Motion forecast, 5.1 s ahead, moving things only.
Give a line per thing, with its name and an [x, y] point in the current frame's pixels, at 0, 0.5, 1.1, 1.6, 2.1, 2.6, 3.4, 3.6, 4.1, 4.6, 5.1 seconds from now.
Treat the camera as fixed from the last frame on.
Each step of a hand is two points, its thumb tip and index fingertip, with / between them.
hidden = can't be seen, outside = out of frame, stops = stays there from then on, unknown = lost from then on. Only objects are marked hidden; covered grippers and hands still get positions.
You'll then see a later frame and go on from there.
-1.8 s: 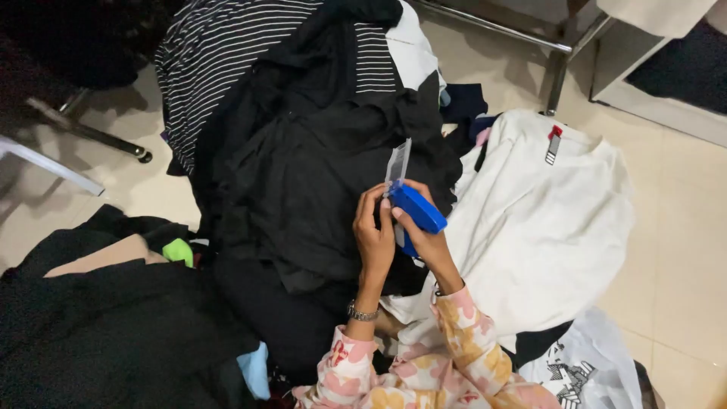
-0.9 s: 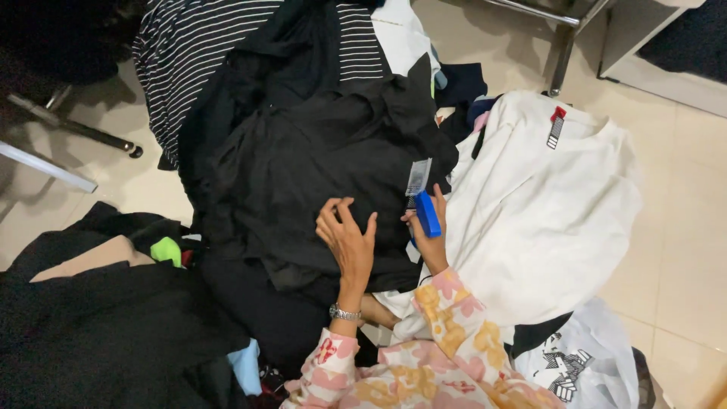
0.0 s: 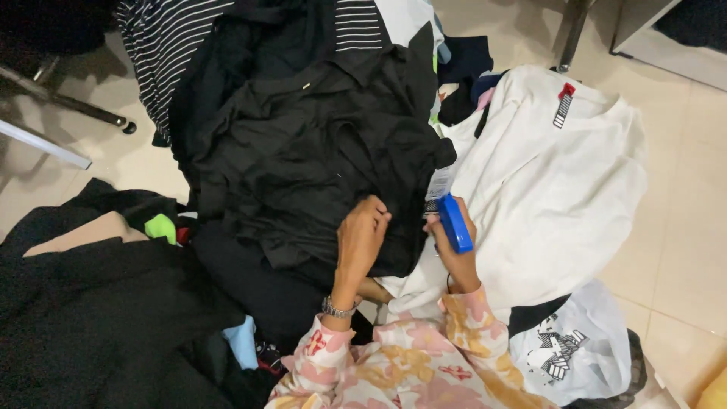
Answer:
blue tagging gun: [453, 223] [415, 228] [413, 220] [397, 217] [396, 221] [403, 225] [404, 230] [409, 229] [402, 231] stops
black-and-white hang tag: [431, 208] [388, 216] [381, 212] [375, 209] [371, 216] [368, 227] [367, 232] [373, 232] [366, 234] [365, 238] [365, 240]
plain black T-shirt: [369, 182] [369, 175] [369, 175] [369, 175] [371, 178] [394, 176] [400, 179] [400, 181] [401, 186] stops
left hand: [389, 215]/[383, 218] [368, 184]/[369, 181] [382, 202]/[388, 199] [347, 180]/[344, 175] [335, 184]/[333, 177] [349, 199]/[355, 181] [346, 195]/[352, 184] [356, 199]/[352, 188] [347, 200]/[354, 196] [348, 204]/[357, 196] [352, 205]/[359, 198]
right hand: [429, 215]/[436, 201] [392, 224]/[393, 218] [391, 219]/[398, 184] [375, 219]/[381, 185] [374, 222]/[377, 189] [379, 230]/[375, 193] [379, 237]/[371, 196] [384, 236]/[378, 195] [378, 238]/[368, 197] [378, 241]/[369, 201] [379, 240]/[375, 204]

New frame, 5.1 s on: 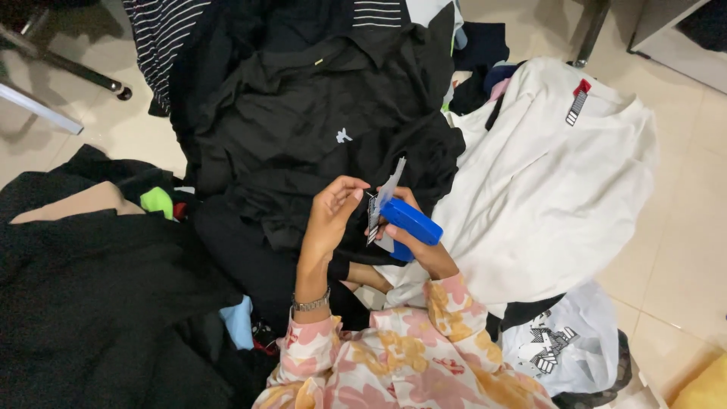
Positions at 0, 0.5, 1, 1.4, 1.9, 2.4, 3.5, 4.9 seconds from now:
black-and-white hang tag: [373, 228] [374, 228] [370, 228] [370, 228] [366, 226] [372, 218] [370, 221] [349, 212]
plain black T-shirt: [409, 176] [404, 176] [399, 174] [399, 174] [392, 171] [402, 171] stops
left hand: [360, 191]/[367, 184] [367, 194]/[370, 188] [370, 192]/[369, 189] [373, 192]/[376, 188] [367, 200]/[370, 195] [373, 199]/[382, 196] [369, 207]/[381, 197] [359, 199]/[362, 196]
right hand: [387, 229]/[384, 191] [390, 224]/[389, 195] [385, 221]/[386, 191] [384, 215]/[392, 187] [383, 221]/[391, 200] [378, 222]/[395, 187] [370, 211]/[377, 225] [372, 222]/[384, 213]

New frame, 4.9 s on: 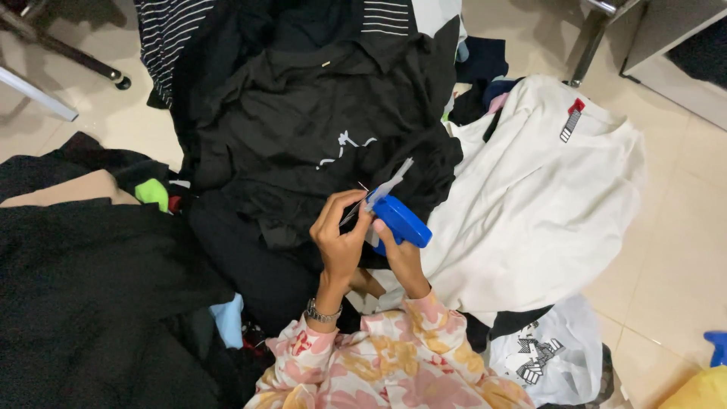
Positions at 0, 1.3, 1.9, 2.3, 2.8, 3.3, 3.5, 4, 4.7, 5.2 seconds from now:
blue tagging gun: [400, 220] [403, 227] [405, 236] [406, 242] [405, 250] [403, 253] [400, 256] [400, 255] [395, 262] [399, 257]
black-and-white hang tag: [352, 212] [354, 216] [372, 212] [373, 214] [362, 213] [360, 213] [356, 211] [343, 221] [339, 209] [331, 207]
plain black T-shirt: [409, 180] [405, 182] [399, 182] [399, 182] [398, 195] [399, 196] [398, 196] [399, 197] [395, 197] [392, 197]
left hand: [365, 200]/[369, 196] [367, 203]/[367, 203] [369, 204]/[370, 208] [371, 207]/[371, 212] [359, 207]/[359, 212] [357, 207]/[357, 210] [358, 204]/[355, 208] [359, 200]/[354, 204] [347, 194]/[344, 200] [339, 194]/[336, 197]
right hand: [374, 224]/[385, 216] [382, 230]/[383, 225] [384, 234]/[380, 235] [382, 237]/[381, 230] [378, 246]/[375, 235] [375, 255]/[375, 243] [375, 253]/[373, 244] [373, 248]/[373, 241] [376, 262]/[368, 248] [378, 260]/[369, 246]

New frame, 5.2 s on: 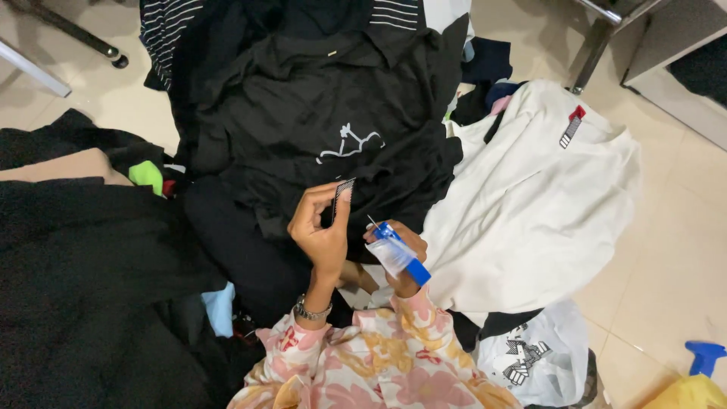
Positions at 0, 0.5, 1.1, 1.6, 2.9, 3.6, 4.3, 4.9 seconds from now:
blue tagging gun: [403, 254] [431, 200] [431, 175] [399, 173] [486, 192] [442, 190] [510, 204] [597, 280]
black-and-white hang tag: [338, 200] [354, 203] [341, 209] [325, 216] [370, 220] [380, 261] [413, 270] [507, 253]
plain black T-shirt: [401, 193] [393, 204] [392, 204] [384, 203] [416, 202] [391, 224] [444, 248] [497, 295]
left hand: [347, 187]/[344, 190] [364, 201]/[353, 183] [345, 206]/[339, 211] [336, 212]/[328, 212] [334, 191]/[353, 184] [349, 270]/[340, 252] [410, 261]/[430, 237] [512, 264]/[536, 241]
right hand: [383, 256]/[373, 241] [410, 197]/[421, 180] [419, 174]/[417, 165] [387, 175]/[388, 166] [460, 216]/[478, 186] [427, 213]/[434, 186] [481, 229]/[498, 206] [588, 265]/[610, 253]

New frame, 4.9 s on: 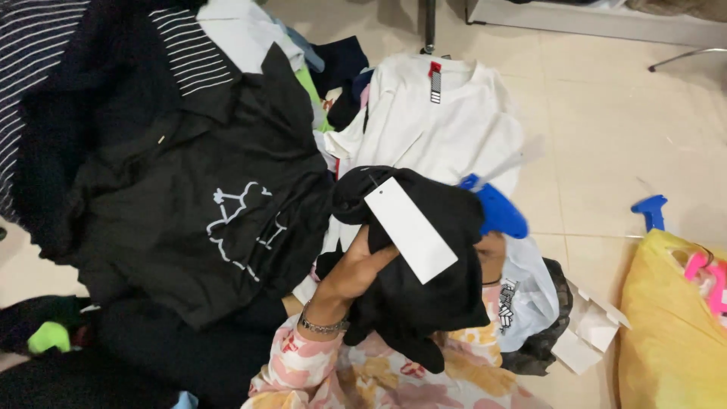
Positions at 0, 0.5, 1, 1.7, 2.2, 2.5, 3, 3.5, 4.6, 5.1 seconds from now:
blue tagging gun: [496, 210] [595, 185] [586, 144] [523, 96] [514, 114] [504, 124] [493, 126] [482, 175] [462, 243] [520, 255]
black-and-white hang tag: [410, 229] [459, 214] [424, 144] [420, 94] stops
plain black T-shirt: [415, 273] [428, 248] [429, 214] [431, 186] [438, 186] [436, 184] [421, 180] [422, 172] [423, 163] [423, 182]
left hand: [392, 248]/[402, 216] [427, 182]/[438, 171] [398, 97]/[413, 84] [420, 40]/[418, 38] [432, 121]/[425, 92] [423, 125]/[411, 107] [383, 112]/[385, 82] [442, 175]/[426, 151] [437, 232]/[436, 215] [356, 241]/[373, 234]
right hand: [483, 202]/[494, 182] [555, 172]/[566, 175] [559, 145]/[571, 118] [516, 104]/[528, 88] [509, 127]/[519, 116] [491, 127]/[498, 129] [487, 134]/[494, 124] [469, 172]/[477, 174] [432, 242]/[446, 232] [502, 263]/[513, 249]

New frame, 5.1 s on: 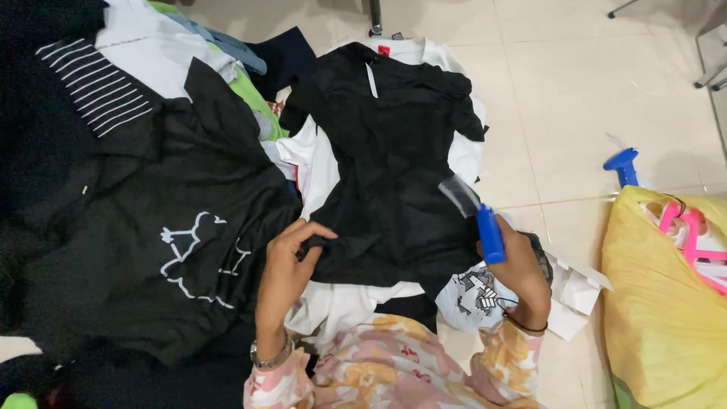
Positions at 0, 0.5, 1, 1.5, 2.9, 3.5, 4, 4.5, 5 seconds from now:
blue tagging gun: [490, 234] [449, 195] [475, 197] [433, 184] [288, 188] [291, 186] [295, 200] [383, 185] [373, 204]
plain black T-shirt: [389, 170] [384, 165] [385, 170] [346, 180] stops
black T-shirt with white cartoon print: [156, 239] [156, 239] [156, 239] [156, 239] [156, 239] [179, 229] [182, 227] [247, 249] [311, 260]
left hand: [320, 248]/[336, 239] [353, 201]/[344, 202] [328, 212]/[322, 187] [393, 217]/[373, 182] [167, 330]/[131, 337] [137, 336]/[143, 338] [207, 301]/[220, 313] [268, 345]/[246, 370] [220, 276]/[211, 265]
right hand: [473, 245]/[483, 228] [432, 197]/[449, 194] [463, 204]/[478, 198] [416, 191]/[426, 192] [276, 200]/[285, 190] [281, 198]/[288, 186] [278, 219]/[290, 212] [362, 203]/[371, 193] [350, 211]/[348, 194]

